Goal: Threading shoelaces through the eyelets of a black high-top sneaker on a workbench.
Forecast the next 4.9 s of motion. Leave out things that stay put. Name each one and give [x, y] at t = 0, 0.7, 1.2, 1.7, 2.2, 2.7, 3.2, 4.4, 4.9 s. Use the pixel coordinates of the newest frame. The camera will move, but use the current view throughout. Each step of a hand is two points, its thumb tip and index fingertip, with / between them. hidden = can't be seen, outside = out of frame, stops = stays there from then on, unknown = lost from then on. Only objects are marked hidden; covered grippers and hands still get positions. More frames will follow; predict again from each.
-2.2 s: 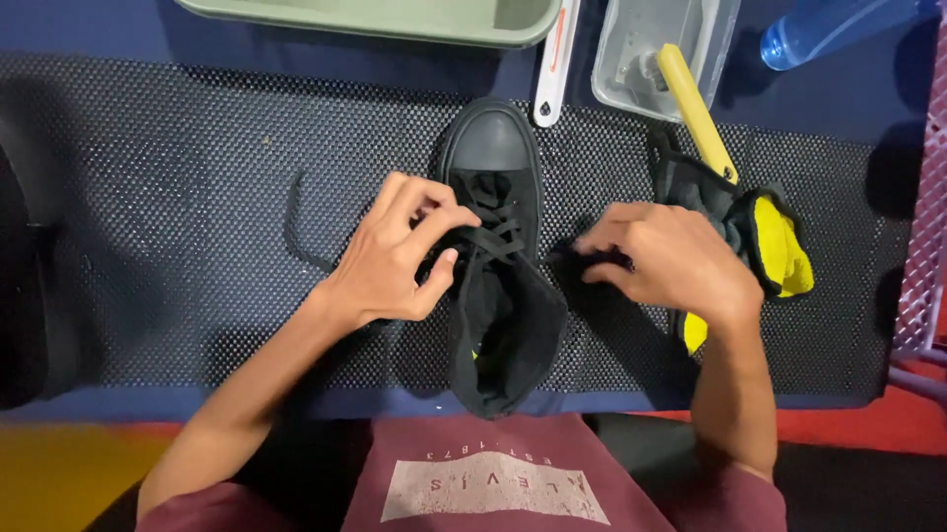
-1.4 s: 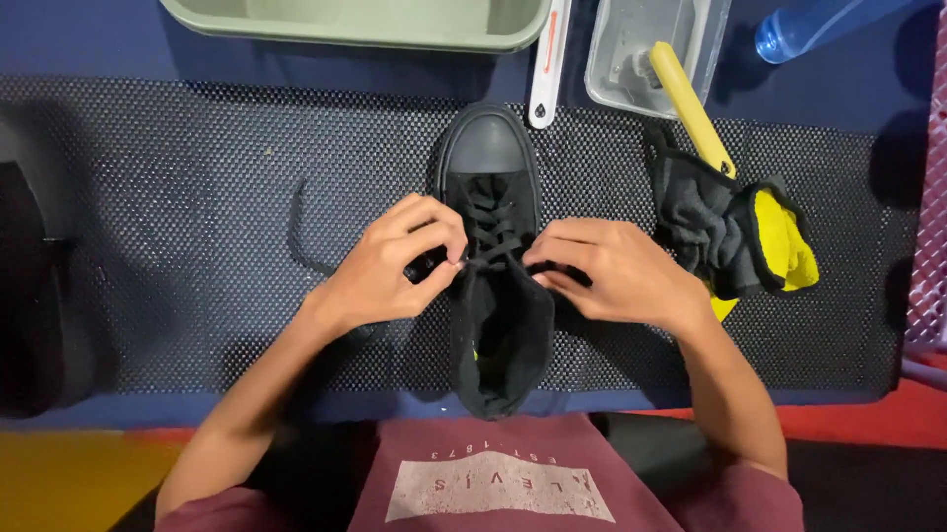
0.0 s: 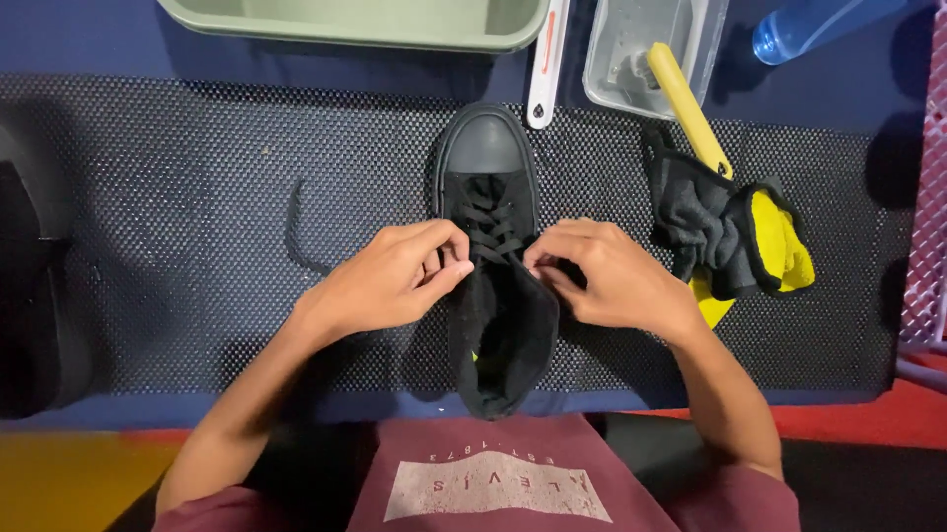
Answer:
black shoelace: [493, 248] [492, 248] [491, 252] [512, 262] [537, 262] [535, 255] [520, 266] [454, 267] [433, 269]
left hand: [456, 266]/[459, 266] [477, 286]/[458, 262] [445, 282]/[443, 266] [419, 250]/[459, 262] [417, 260]/[446, 275] [416, 263]/[448, 281] [511, 268]/[519, 250] [443, 276]/[447, 288] [426, 279]/[439, 290]
right hand: [541, 272]/[535, 275] [518, 274]/[526, 270] [536, 274]/[545, 279] [615, 277]/[601, 258] [811, 179]/[817, 163] [771, 190]/[769, 174] [539, 269]/[529, 266] [481, 295]/[467, 277] [462, 281]/[447, 269]

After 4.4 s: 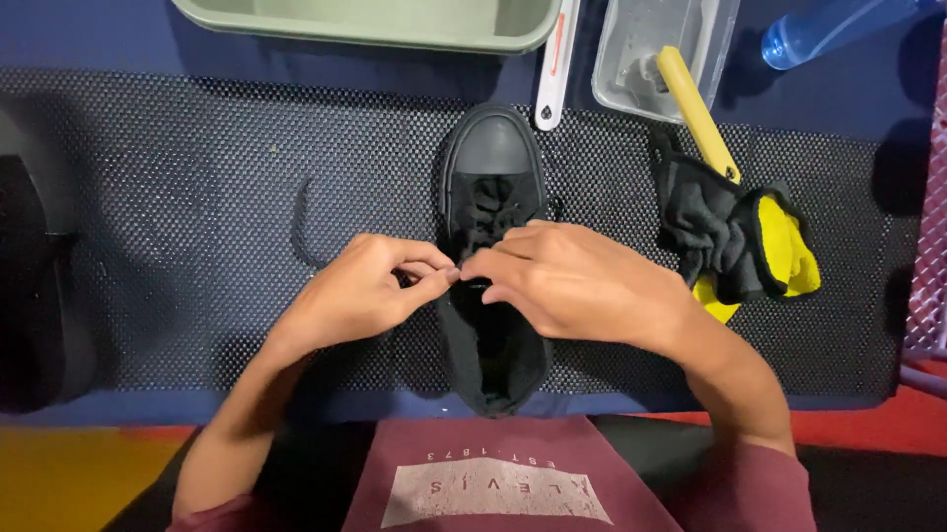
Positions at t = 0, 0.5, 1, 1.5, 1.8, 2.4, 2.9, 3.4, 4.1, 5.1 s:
black shoelace: [462, 269] [441, 271] [450, 282] [451, 275] [463, 269] [446, 274] [449, 272] [471, 267] [472, 271] [430, 271]
left hand: [450, 278]/[454, 290] [433, 280]/[445, 291] [444, 286]/[448, 291] [315, 240]/[313, 251] [389, 268]/[400, 256] [393, 300]/[388, 269] [353, 326]/[368, 324] [443, 294]/[458, 276] [450, 302]/[461, 287] [336, 199]/[332, 191]
right hand: [488, 297]/[474, 280] [469, 283]/[454, 271] [463, 289]/[454, 270] [524, 284]/[501, 251] [516, 274]/[492, 254] [521, 273]/[486, 266] [545, 255]/[520, 230] [506, 274]/[515, 272] [540, 286]/[522, 241] [545, 296]/[540, 266]

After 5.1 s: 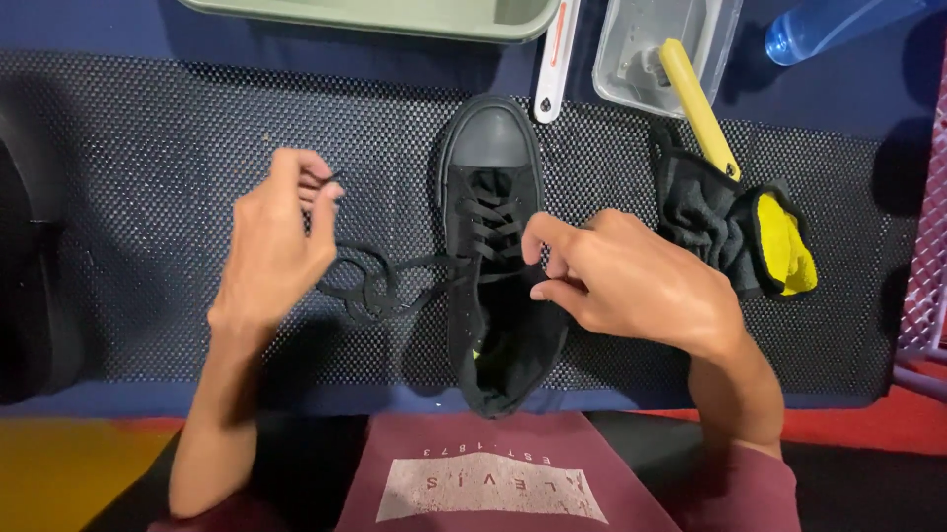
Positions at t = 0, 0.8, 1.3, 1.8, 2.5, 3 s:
black shoelace: [429, 266] [478, 259] [478, 264] [487, 232] stops
left hand: [334, 191]/[329, 182] [454, 275]/[456, 278] [453, 286]/[458, 290] [465, 302]/[523, 282] [509, 277]/[484, 302] [519, 278]/[514, 278]
right hand: [545, 292]/[541, 263] [544, 286]/[536, 262] [545, 279]/[532, 262] [559, 282]/[540, 266] [561, 281]/[533, 244] [570, 274]/[539, 240]

